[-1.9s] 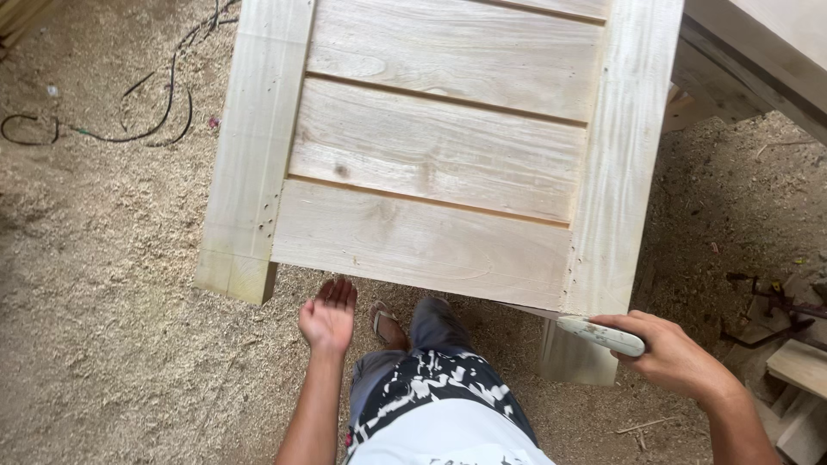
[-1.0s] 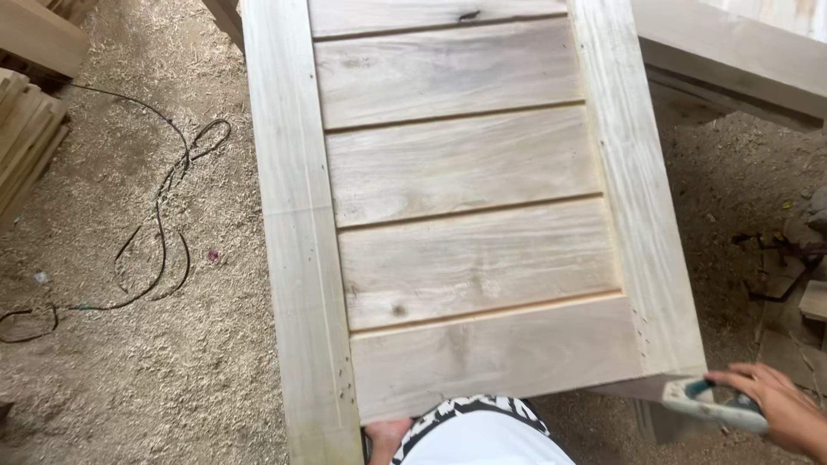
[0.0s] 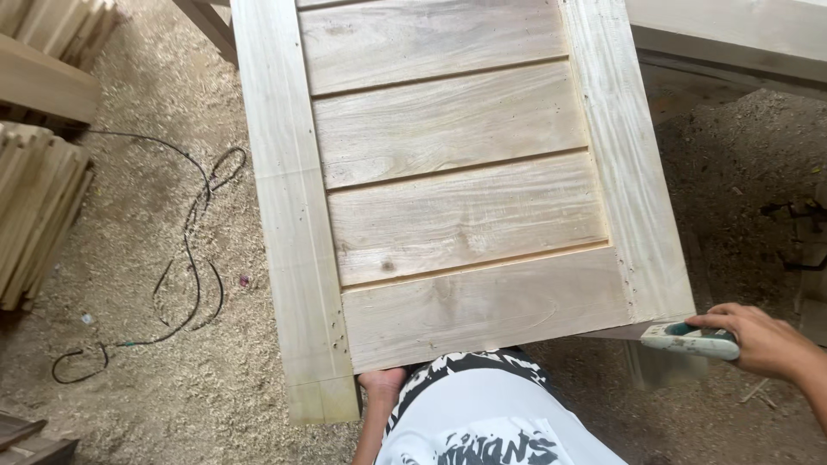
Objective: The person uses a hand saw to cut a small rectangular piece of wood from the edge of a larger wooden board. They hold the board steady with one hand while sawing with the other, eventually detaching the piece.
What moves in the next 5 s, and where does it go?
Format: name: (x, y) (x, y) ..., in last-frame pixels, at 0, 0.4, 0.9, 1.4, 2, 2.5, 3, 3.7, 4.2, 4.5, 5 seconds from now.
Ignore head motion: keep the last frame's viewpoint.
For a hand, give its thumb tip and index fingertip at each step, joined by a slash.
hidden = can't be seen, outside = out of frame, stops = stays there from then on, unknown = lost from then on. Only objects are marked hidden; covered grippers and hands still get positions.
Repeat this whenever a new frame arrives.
hand saw with pale handle: (646, 335) (621, 329) (624, 338) (630, 330) (814, 329) (717, 326) (720, 321) (750, 314) (697, 324) (746, 308) (814, 308)
left hand: (357, 353)/(373, 330) (361, 350)/(377, 332) outside (609, 340)/(604, 337) (606, 324)/(603, 332) (618, 330)/(614, 331) (617, 326)/(615, 330) (607, 332)/(616, 339) (618, 330)/(610, 329) (603, 325)/(619, 347) (608, 324)/(611, 336)
right hand: (713, 349)/(694, 325) (683, 350)/(663, 324) (672, 356)/(663, 336) (660, 343)/(646, 330) outside (804, 346)/(743, 316) (770, 335)/(728, 311) outside/(795, 305) (763, 336)/(718, 312) outside/(788, 302) outside

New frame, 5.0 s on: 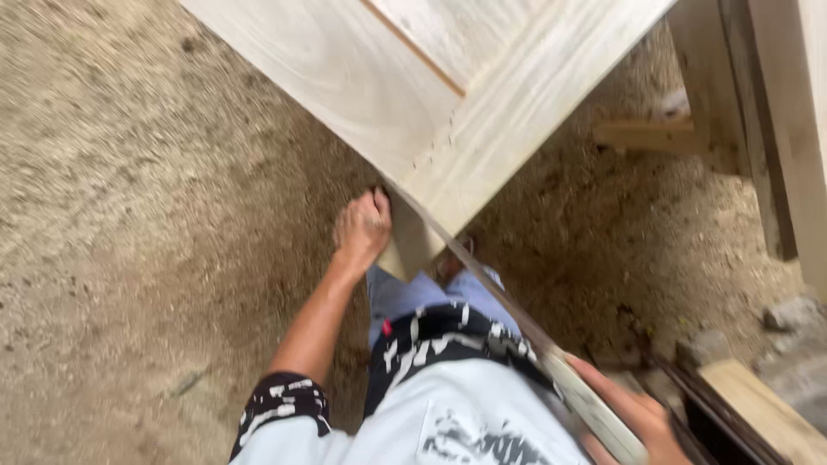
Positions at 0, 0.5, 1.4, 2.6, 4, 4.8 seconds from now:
hand saw with pale handle: (517, 314) (412, 221) (536, 328) (562, 338) (443, 247) (555, 354)
left hand: (380, 190)/(375, 208) (368, 186)/(371, 198) (368, 184)/(377, 208) (355, 180)/(360, 204) (368, 191)/(362, 199) (361, 186)/(365, 204)
right hand: (575, 414)/(571, 354) (427, 261)/(423, 217) (600, 412)/(592, 362) (628, 446)/(621, 389) (472, 307)/(470, 258) outside/(625, 408)

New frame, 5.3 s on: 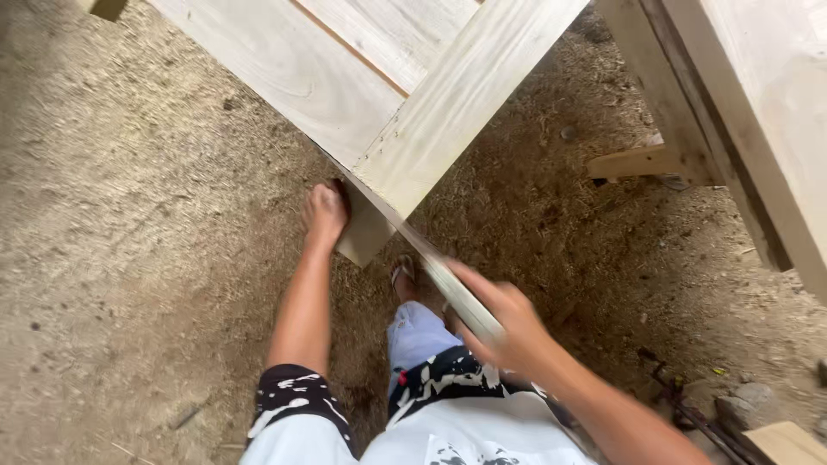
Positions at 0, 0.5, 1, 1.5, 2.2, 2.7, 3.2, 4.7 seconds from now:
hand saw with pale handle: (416, 240) (376, 202) (356, 197) (373, 209) (371, 202) (361, 197) (398, 221) (488, 296)
left hand: (328, 177)/(337, 200) (340, 188)/(344, 192) (336, 190)/(336, 207) (332, 187)/(339, 212) (336, 190)/(339, 199) (333, 185)/(336, 195) (336, 196)/(339, 203) (336, 182)/(339, 197)
right hand: (462, 326)/(452, 268) (390, 250)/(394, 204) (377, 250)/(373, 203) (401, 264)/(398, 215) (394, 256)/(392, 210) (389, 252)/(388, 207) (441, 299)/(428, 244) (551, 409)/(538, 338)

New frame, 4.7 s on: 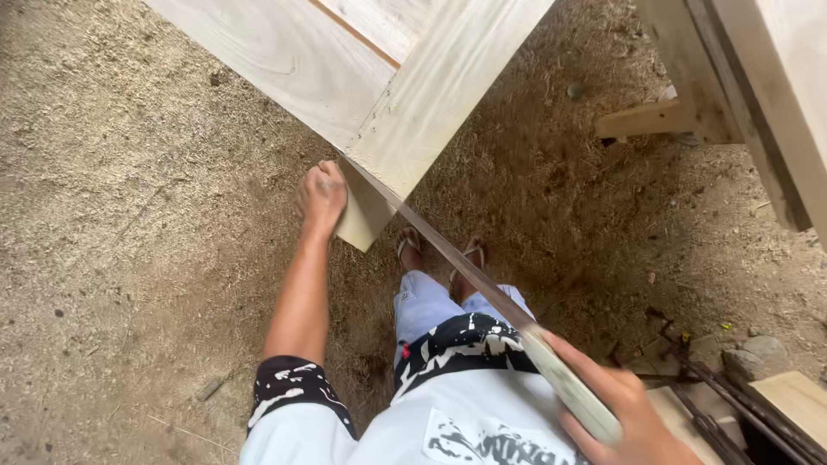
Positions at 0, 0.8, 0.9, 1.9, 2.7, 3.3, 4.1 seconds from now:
hand saw with pale handle: (485, 285) (371, 197) (347, 182) (424, 234) (344, 177) (475, 277) (424, 226)
left hand: (327, 170)/(332, 184) (340, 179)/(338, 192) (343, 183)/(339, 190) (331, 175)/(338, 196) (339, 180)/(334, 188) (330, 175)/(336, 199) (323, 172)/(330, 188)
right hand: (551, 397)/(537, 327) (407, 256)/(397, 214) (368, 226)/(365, 191) (470, 312)/(455, 253) (357, 213)/(358, 172) (545, 385)/(535, 323) (479, 302)/(465, 257)

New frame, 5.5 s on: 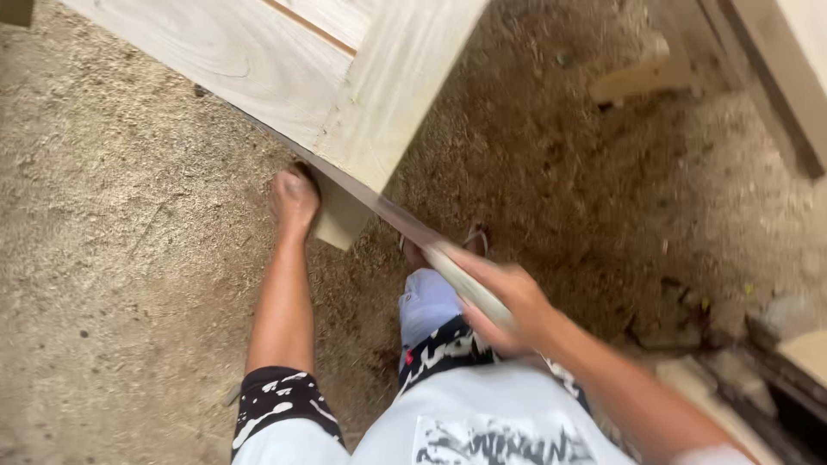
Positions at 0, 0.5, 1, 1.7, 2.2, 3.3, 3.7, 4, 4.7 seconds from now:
hand saw with pale handle: (401, 221) (367, 196) (474, 245) (468, 267) (406, 238) (437, 269) (300, 178) (310, 182) (407, 240)
left hand: (297, 171)/(307, 185) (297, 162)/(306, 179) (298, 166)/(314, 191) (301, 165)/(316, 189) (304, 170)/(318, 194) (303, 162)/(316, 182) (312, 168)/(314, 178) (303, 171)/(308, 179) (415, 358)/(450, 283)
right hand: (472, 307)/(456, 254) (432, 274)/(421, 231) (621, 384)/(613, 327) (575, 383)/(570, 322) (468, 312)/(453, 260) (509, 367)/(492, 301) (306, 205)/(314, 167) (328, 223)/(325, 175) (510, 369)/(491, 299)

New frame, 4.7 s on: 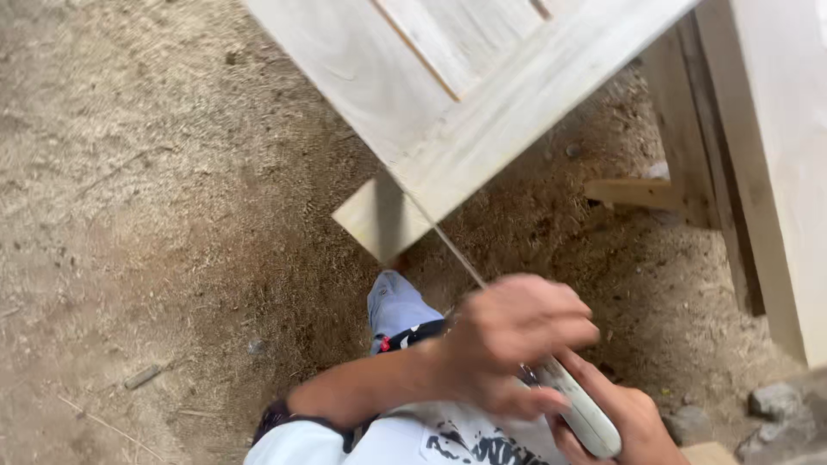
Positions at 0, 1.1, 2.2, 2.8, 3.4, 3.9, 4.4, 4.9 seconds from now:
hand saw with pale handle: (481, 284) (446, 264) (404, 213) (398, 208) (498, 297) (425, 236) (405, 202) (430, 224)
left hand: (548, 395)/(560, 335) (459, 275)/(462, 268) (423, 203)/(422, 205) (396, 181)/(407, 179) (374, 178)/(368, 195) (364, 198)/(360, 201) (373, 191)/(367, 202) (374, 191)/(368, 204)
right hand: (560, 423)/(555, 355) (427, 282)/(432, 271) (392, 236)/(402, 219) (388, 224)/(394, 200) (549, 419)/(546, 341) (451, 292)/(446, 239) (422, 255)/(423, 207) (464, 295)/(456, 243)

